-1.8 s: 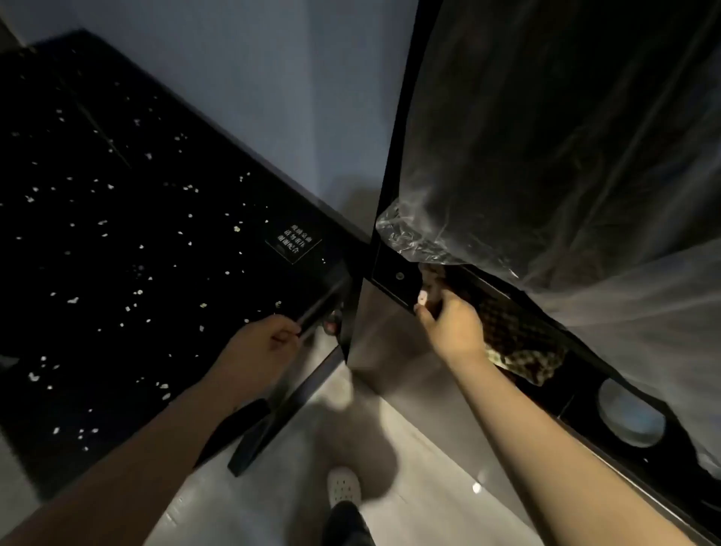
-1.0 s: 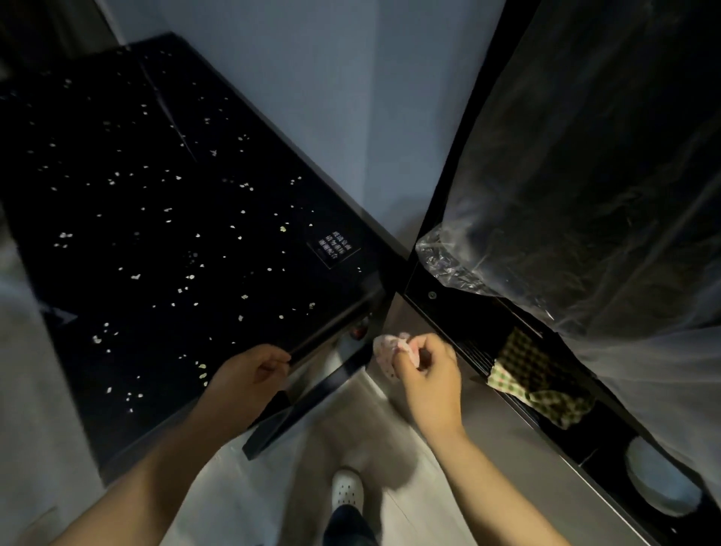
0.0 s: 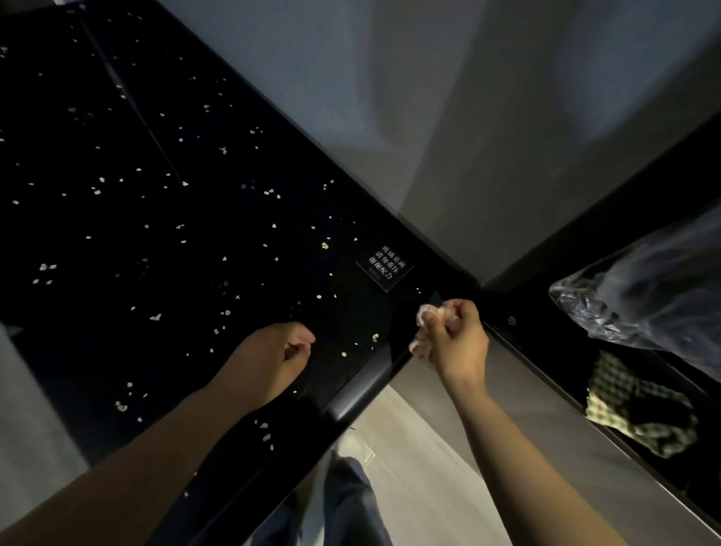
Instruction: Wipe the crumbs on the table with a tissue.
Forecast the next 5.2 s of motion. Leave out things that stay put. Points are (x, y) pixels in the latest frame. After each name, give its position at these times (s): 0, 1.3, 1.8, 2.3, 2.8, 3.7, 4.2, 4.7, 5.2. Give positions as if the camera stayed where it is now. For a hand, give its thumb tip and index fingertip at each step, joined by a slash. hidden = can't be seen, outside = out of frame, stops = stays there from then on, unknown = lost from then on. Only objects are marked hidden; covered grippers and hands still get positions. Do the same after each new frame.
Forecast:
crumpled pink tissue: (430, 326) (442, 278) (406, 289) (448, 268) (383, 314) (396, 290) (366, 320) (376, 327) (377, 304)
left hand: (308, 349)/(317, 341) (330, 327)/(323, 317) (329, 327)/(325, 314) (328, 328)/(325, 314) (326, 330)/(323, 316) (325, 334)/(322, 317) (323, 332)/(322, 317) (286, 352)/(283, 332) (275, 347)/(271, 324)
right hand: (433, 310)/(442, 307) (436, 269)/(443, 270) (414, 295)/(414, 297) (457, 270)/(455, 263) (393, 320)/(389, 316) (406, 293)/(398, 290) (375, 327)/(368, 318) (382, 337)/(380, 329) (383, 310)/(381, 303)

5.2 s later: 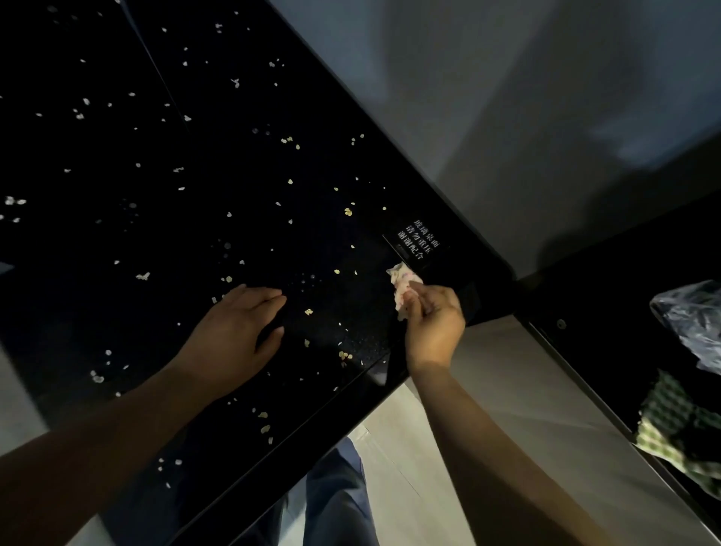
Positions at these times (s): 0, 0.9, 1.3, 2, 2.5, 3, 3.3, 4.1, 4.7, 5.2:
crumpled pink tissue: (404, 287) (414, 198) (392, 240) (356, 225) (381, 227) (397, 242) (432, 221) (442, 217) (380, 239) (401, 197)
left hand: (283, 327)/(280, 298) (308, 286)/(296, 264) (303, 280)/(291, 265) (305, 283)/(294, 264) (304, 284)/(293, 265) (306, 284)/(293, 265) (305, 284)/(293, 264) (304, 286)/(290, 266) (300, 288)/(291, 268) (297, 280)/(291, 256)
right hand: (411, 295)/(409, 287) (419, 205)/(419, 199) (409, 245)/(399, 235) (366, 228)/(361, 220) (393, 239)/(386, 234) (405, 257)/(396, 251) (448, 224)/(442, 213) (445, 227)/(443, 223) (386, 253)/(383, 243) (412, 202)/(408, 195)

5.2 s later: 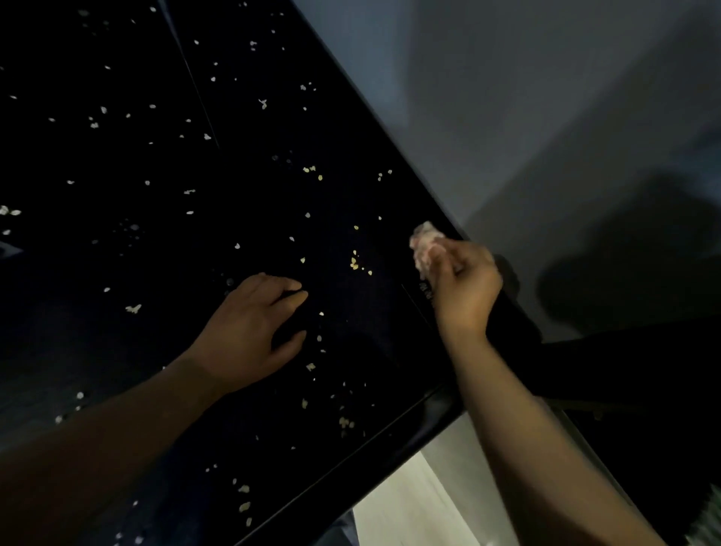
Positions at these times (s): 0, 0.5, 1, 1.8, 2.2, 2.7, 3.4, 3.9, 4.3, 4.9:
crumpled pink tissue: (427, 248) (375, 273) (384, 236) (359, 240) (409, 162) (346, 232) (368, 251) (339, 299) (294, 319) (359, 355)
left hand: (301, 331)/(298, 299) (297, 307)/(279, 283) (299, 309)/(281, 280) (298, 302)/(284, 279) (297, 293)/(285, 280) (294, 296)/(284, 280) (273, 342)/(270, 317) (248, 382)/(243, 343) (248, 384)/(241, 341) (247, 398)/(237, 343)
right hand: (439, 254)/(435, 247) (391, 283)/(381, 273) (393, 254)/(387, 246) (371, 249)/(365, 239) (415, 161)/(413, 156) (363, 234)/(353, 227) (383, 259)/(375, 247) (358, 306)/(348, 294) (315, 333)/(302, 324) (364, 377)/(362, 362)

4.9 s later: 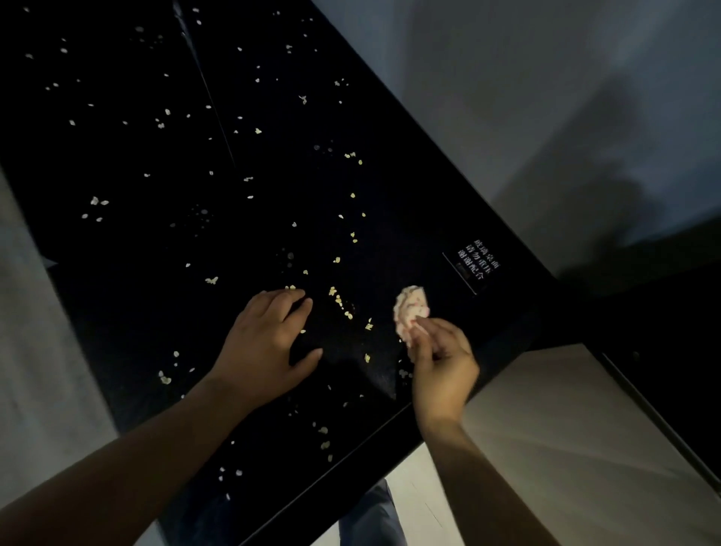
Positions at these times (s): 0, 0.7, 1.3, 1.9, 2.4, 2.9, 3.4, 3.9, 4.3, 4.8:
crumpled pink tissue: (411, 314) (373, 355) (335, 371) (353, 422) (405, 426) (393, 424) (299, 498) (277, 499) (366, 418) (306, 477)
left hand: (320, 351)/(303, 308) (315, 358)/(301, 317) (236, 405)/(221, 355) (239, 419)/(220, 369) (252, 487)/(246, 427) (214, 516)/(216, 449) (119, 525)/(149, 453) (137, 498)/(154, 425) (140, 490)/(154, 420) (132, 495)/(155, 418)
right hand: (417, 333)/(415, 321) (380, 379)/(375, 364) (340, 398)/(337, 382) (358, 446)/(355, 436) (415, 441)/(416, 432) (401, 437)/(404, 420) (307, 507)/(309, 497) (271, 521)/(277, 505) (374, 434)/(381, 416) (315, 495)/(321, 478)

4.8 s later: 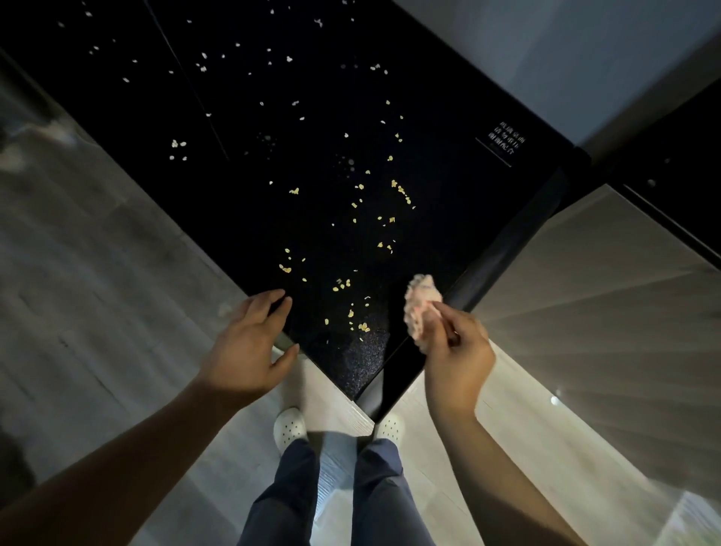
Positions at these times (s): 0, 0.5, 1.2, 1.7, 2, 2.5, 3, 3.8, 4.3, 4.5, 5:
crumpled pink tissue: (421, 306) (375, 343) (360, 343) (404, 295) (344, 284) (426, 239) (415, 205) (400, 219) (378, 309) (359, 333) (315, 281)
left hand: (298, 342)/(286, 300) (290, 352)/(284, 307) (276, 341)/(282, 303) (273, 336)/(281, 304) (275, 334)/(281, 307) (288, 285)/(285, 266) (279, 257)/(263, 232) (282, 266)/(263, 239) (266, 270)/(259, 239) (253, 278)/(259, 241) (232, 275)/(253, 245)
right hand: (432, 315)/(433, 304) (370, 360)/(379, 344) (353, 361)/(363, 344) (408, 304)/(414, 291) (349, 300)/(352, 286) (433, 247)/(436, 238) (427, 207)/(424, 200) (412, 222)/(410, 213) (386, 319)/(390, 310) (360, 349)/(366, 342) (319, 287)/(325, 285)

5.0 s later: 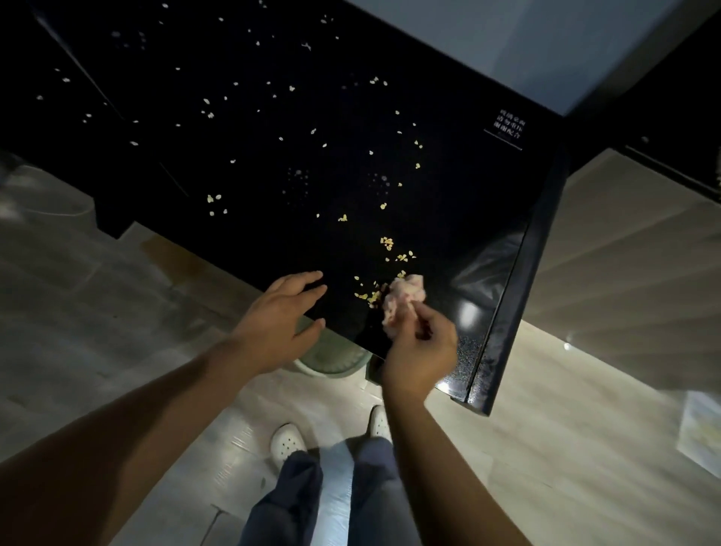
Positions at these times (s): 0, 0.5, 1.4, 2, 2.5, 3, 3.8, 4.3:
crumpled pink tissue: (403, 302) (424, 251) (439, 139) (390, 196) (409, 100) (385, 178) (377, 66) (368, 125)
left hand: (326, 317)/(325, 281) (321, 312)/(325, 283) (328, 233)/(320, 223) (314, 240)/(305, 227) (319, 237)/(307, 228) (318, 227)/(310, 225) (311, 119)/(300, 113) (305, 122)/(298, 122)
right hand: (409, 306)/(414, 303) (426, 264)/(428, 257) (455, 136)/(450, 131) (408, 201)/(400, 190) (421, 102)/(418, 98) (401, 183)/(392, 173) (391, 65)/(385, 61) (385, 126)/(378, 116)

